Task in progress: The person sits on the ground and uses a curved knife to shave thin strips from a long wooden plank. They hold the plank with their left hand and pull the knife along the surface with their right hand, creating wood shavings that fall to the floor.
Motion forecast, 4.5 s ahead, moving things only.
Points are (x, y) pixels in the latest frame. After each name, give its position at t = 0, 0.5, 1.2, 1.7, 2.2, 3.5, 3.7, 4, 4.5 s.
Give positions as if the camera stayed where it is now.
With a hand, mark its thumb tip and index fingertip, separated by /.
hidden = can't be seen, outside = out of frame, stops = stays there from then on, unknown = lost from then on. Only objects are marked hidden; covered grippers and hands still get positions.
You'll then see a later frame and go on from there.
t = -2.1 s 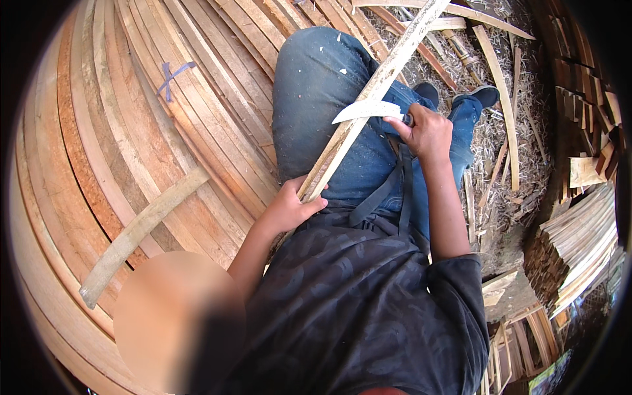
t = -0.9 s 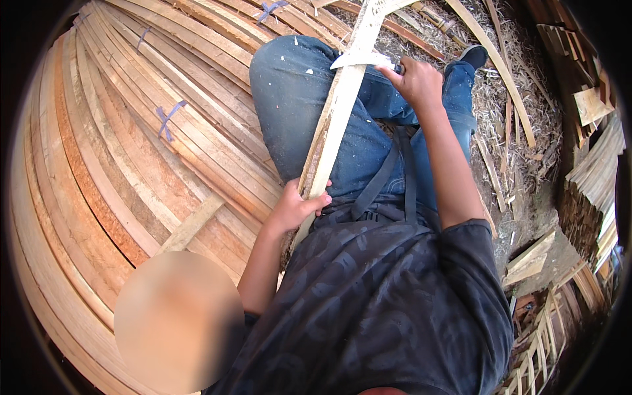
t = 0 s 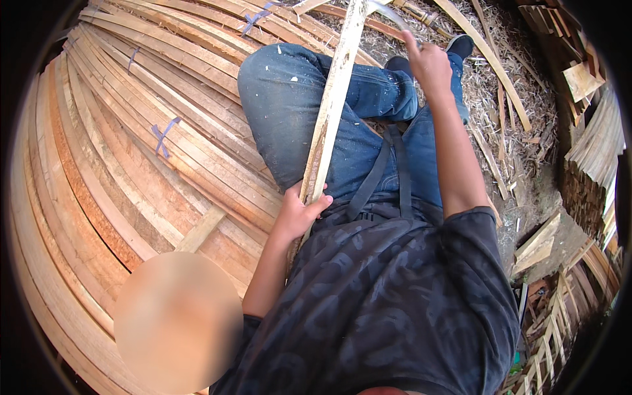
long pale wooden plank: (336, 87) (336, 87) (326, 85) (329, 83) (328, 81) (319, 85) stops
curved knife with wooden handle: (395, 19) (374, 92) (343, 130) (348, 133) (358, 109) (356, 100) (349, 106) (389, 47) (337, 124)
left hand: (330, 197)/(325, 189) (327, 210)/(316, 192) (313, 191)/(283, 172) (320, 186)/(285, 171) (322, 183)/(288, 169) (324, 180)/(291, 169) stops
right hand: (388, 46)/(411, 62) (377, 104)/(386, 121) (344, 143)/(373, 141) (349, 143)/(384, 135) (360, 120)/(394, 118) (354, 116)/(387, 114) (349, 122)/(379, 120) (384, 68)/(409, 83) (341, 130)/(371, 125)

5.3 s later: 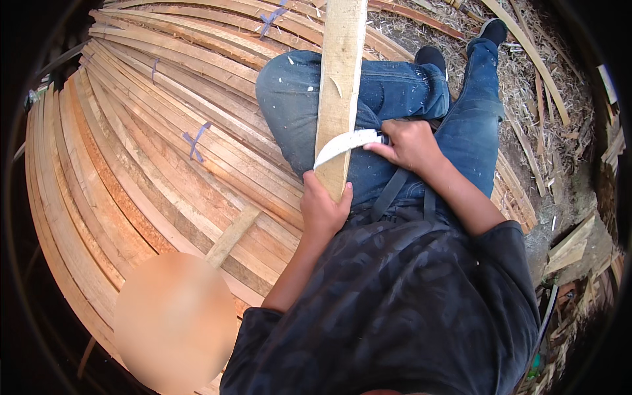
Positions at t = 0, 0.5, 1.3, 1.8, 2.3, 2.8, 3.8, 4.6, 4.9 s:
long pale wooden plank: (340, 79) (346, 80) (355, 79) (349, 78) (351, 80) (348, 81) (353, 80) (368, 57) (372, 59)
curved knife with wooden handle: (361, 137) (388, 79) (485, 7) (377, 93) (397, 87) (372, 115) (359, 128) (385, 123) (400, 99)
right hand: (367, 137)/(394, 130) (391, 91)/(413, 101) (490, 26)/(509, 58) (380, 102)/(420, 94) (399, 99)/(434, 103) (377, 129)/(416, 119) (371, 151)/(389, 139) (408, 153)/(408, 150) (416, 136)/(419, 137)

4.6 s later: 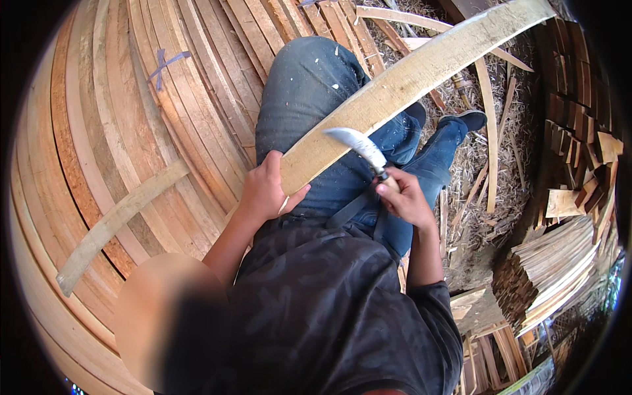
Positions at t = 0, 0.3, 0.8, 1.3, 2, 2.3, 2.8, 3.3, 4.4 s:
long pale wooden plank: (390, 92) (393, 96) (386, 94) (388, 93) (391, 91) (384, 97) (374, 94) (370, 93) (360, 97)
curved knife with wooden handle: (369, 151) (394, 139) (392, 138) (395, 130) (448, 128) (384, 139) (392, 136) (394, 120) (386, 116)
right hand: (377, 186)/(375, 183) (390, 176)/(391, 177) (381, 181)/(385, 183) (388, 174)/(394, 174) (424, 166)/(429, 162) (382, 176)/(387, 171) (390, 165)/(399, 158) (399, 139)/(414, 140) (395, 140)/(409, 148)

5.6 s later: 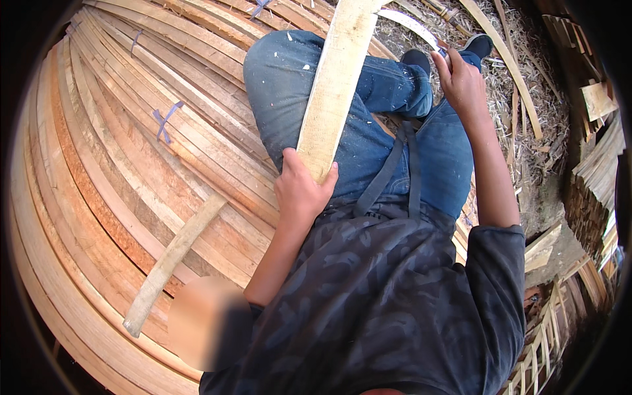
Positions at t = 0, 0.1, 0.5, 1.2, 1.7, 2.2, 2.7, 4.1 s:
curved knife with wooden handle: (424, 34) (406, 50) (404, 30) (355, 82) (376, 57) (434, 30) (396, 39) (377, 74)
left hand: (330, 166)/(297, 160) (333, 165)/(298, 160) (334, 165)/(299, 159) (328, 169)/(297, 161) (326, 172)/(295, 159) (310, 176)/(294, 160) (311, 173)/(295, 157) (331, 166)/(296, 156)
right hand: (433, 54)/(448, 65) (416, 72)/(435, 81) (418, 45)/(435, 52) (375, 96)/(399, 87) (391, 79)/(409, 87) (431, 52)/(444, 65) (406, 59)/(423, 69) (391, 92)/(411, 97)

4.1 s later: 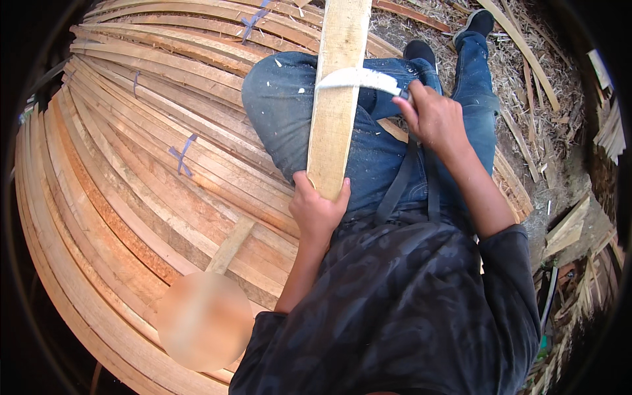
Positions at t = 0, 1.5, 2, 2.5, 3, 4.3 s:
long pale wooden plank: (338, 87) (341, 103) (335, 98) (347, 103) (346, 98) (344, 74)
curved knife with wooden handle: (378, 81) (353, 100) (363, 72) (398, 155) (476, 72) (480, 37)
left hand: (347, 180)/(312, 176) (329, 229)/(287, 195) (342, 211)/(314, 191) (354, 202)/(319, 184) (352, 195)/(327, 188) (351, 177)/(332, 174)
right hand: (395, 99)/(417, 99) (347, 137)/(356, 121) (371, 102)/(386, 113) (411, 170)/(433, 168) (480, 96)/(489, 109) (485, 62)/(499, 80)

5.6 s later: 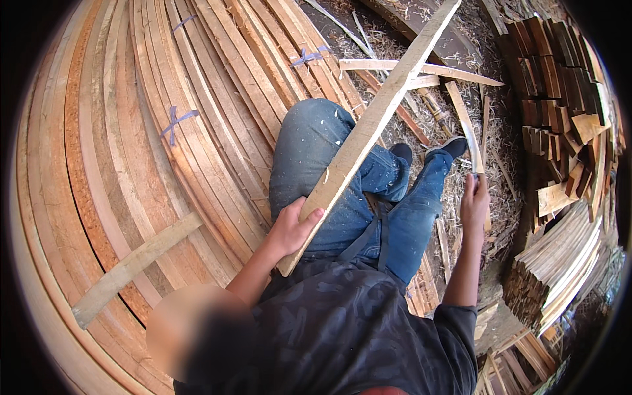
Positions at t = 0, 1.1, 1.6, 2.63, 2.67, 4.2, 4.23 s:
long pale wooden plank: (373, 122) (374, 128) (344, 115) (359, 106) (359, 104) (403, 108) (403, 108)
curved knife with wooden handle: (473, 158) (465, 129) (359, 189) (371, 149) (375, 142) (412, 161) (415, 161)
left hand: (324, 210)/(313, 209) (329, 217)/(312, 210) (310, 212)/(291, 207) (313, 200)/(290, 196) (313, 200)/(290, 197) (281, 241)/(269, 223) (281, 241)/(269, 222)
right hand: (469, 175)/(467, 180) (466, 146)/(468, 154) (372, 207)/(379, 200) (384, 162)/(398, 158) (388, 157)/(402, 153) (417, 183)/(429, 183) (421, 181)/(433, 182)

